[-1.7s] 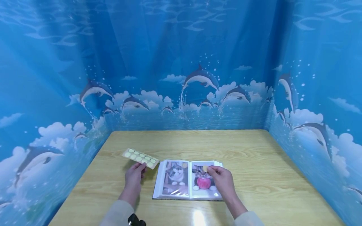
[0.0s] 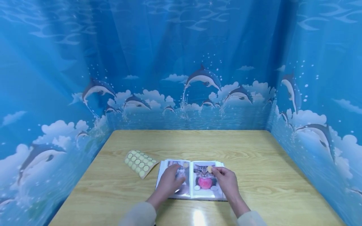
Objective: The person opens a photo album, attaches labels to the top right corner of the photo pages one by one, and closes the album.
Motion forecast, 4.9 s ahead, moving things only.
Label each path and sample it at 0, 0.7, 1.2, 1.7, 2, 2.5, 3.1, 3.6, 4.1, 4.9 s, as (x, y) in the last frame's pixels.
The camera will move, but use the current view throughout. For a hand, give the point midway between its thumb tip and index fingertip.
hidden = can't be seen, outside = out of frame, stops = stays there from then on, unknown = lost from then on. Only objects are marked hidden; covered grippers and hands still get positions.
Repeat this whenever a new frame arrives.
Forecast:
round yellow label: (210, 169) (214, 168) (220, 163) (214, 162) hidden hidden hidden (211, 165) hidden hidden
left hand: (182, 172) (200, 183) (202, 185) unknown
right hand: (211, 170) (216, 168) (219, 163) (215, 162) (214, 162) (211, 166) (210, 169) (208, 171) stops

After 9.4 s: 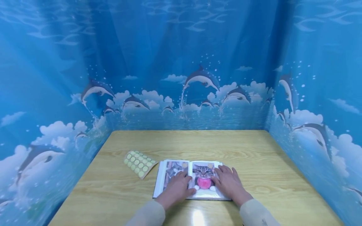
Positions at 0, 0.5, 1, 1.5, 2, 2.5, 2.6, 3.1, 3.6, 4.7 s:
left hand: (193, 185) (182, 182) (170, 179) (163, 182) (162, 182) (162, 183) (163, 183) (163, 179) (160, 176) (158, 176)
right hand: (213, 173) (217, 174) (219, 176) stops

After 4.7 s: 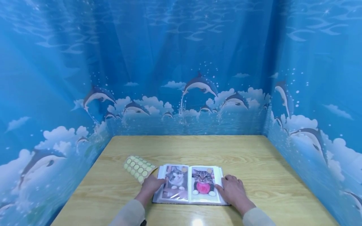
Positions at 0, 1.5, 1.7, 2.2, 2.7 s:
left hand: (158, 180) (157, 177) (157, 177) (161, 178) (162, 171)

